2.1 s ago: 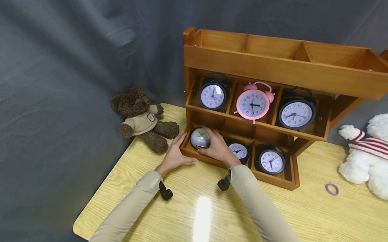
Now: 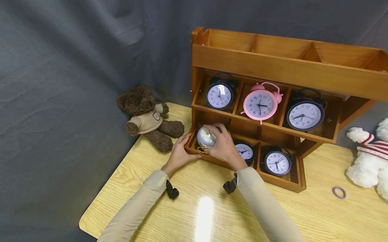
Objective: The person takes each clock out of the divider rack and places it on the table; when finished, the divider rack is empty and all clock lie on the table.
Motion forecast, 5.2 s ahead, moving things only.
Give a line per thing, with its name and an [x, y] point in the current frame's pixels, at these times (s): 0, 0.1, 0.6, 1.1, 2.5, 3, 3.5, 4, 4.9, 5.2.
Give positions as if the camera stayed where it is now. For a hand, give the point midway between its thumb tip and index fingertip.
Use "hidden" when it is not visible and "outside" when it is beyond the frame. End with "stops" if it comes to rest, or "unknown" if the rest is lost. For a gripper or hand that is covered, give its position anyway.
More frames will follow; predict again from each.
blue and gold round clock: [206, 138] [206, 141] [202, 170] [200, 175] stops
right hand: [208, 138] [207, 141] [202, 170] [199, 177] [228, 172] [249, 158] [247, 150] [244, 154] [244, 149] [243, 155]

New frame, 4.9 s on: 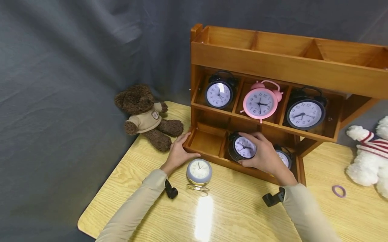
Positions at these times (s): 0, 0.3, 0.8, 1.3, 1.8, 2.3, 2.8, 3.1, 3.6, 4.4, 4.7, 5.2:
small black twin-bell alarm clock: [244, 147] [243, 154] [239, 170] [232, 185] [227, 186] stops
black twin-bell alarm clock: [278, 161] [278, 161] [278, 161] [278, 161] [278, 161] [278, 161] [276, 160] [275, 159] [275, 159] [280, 157] [278, 166] [274, 185]
right hand: [244, 148] [243, 154] [239, 171] [232, 184] [227, 186] [243, 183] [277, 157] [278, 157] [277, 158] [281, 155] [278, 164] [273, 183]

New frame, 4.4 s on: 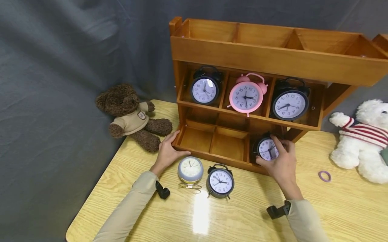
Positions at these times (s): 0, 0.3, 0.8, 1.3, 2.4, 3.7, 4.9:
black twin-bell alarm clock: [268, 149] [266, 159] [264, 177] [257, 190] [248, 192] stops
right hand: [269, 148] [267, 156] [262, 176] [255, 190] [248, 191] [294, 103] [292, 99]

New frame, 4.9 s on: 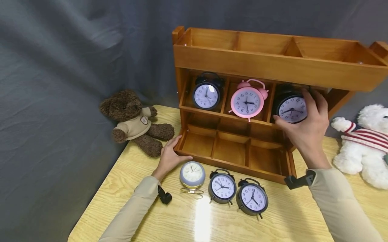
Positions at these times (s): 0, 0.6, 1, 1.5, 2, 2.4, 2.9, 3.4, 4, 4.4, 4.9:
large black twin-bell alarm clock: [293, 108] [317, 122] [320, 158] [303, 199] [289, 207] [288, 207] [290, 209] stops
right hand: [292, 103] [319, 115] [318, 153] [302, 196] [290, 205] [288, 204] [299, 189] [296, 149] [258, 109] [245, 102] [244, 100]

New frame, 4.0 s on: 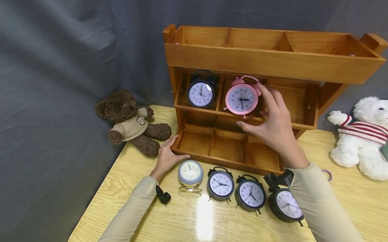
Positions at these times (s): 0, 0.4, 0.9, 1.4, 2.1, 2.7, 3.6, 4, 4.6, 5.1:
pink twin-bell alarm clock: [242, 98] [241, 99] [241, 99] [249, 99] [282, 137] [327, 175] [333, 213] [330, 214] stops
right hand: [252, 106] [240, 99] [239, 97] [246, 97] [283, 137] [327, 177] [336, 213] [330, 214] [328, 185] [274, 128]

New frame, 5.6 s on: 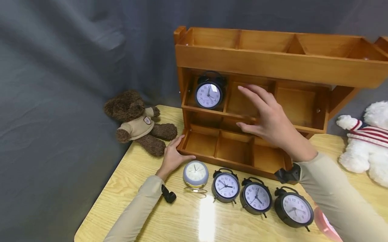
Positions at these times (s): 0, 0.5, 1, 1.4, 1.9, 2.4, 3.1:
black twin-bell alarm clock: [209, 95] [209, 95] [208, 95] [211, 95] [229, 107] [278, 135] [337, 173]
right hand: [243, 107] [219, 96] [211, 97] [214, 97] [233, 110] [284, 139] [344, 179]

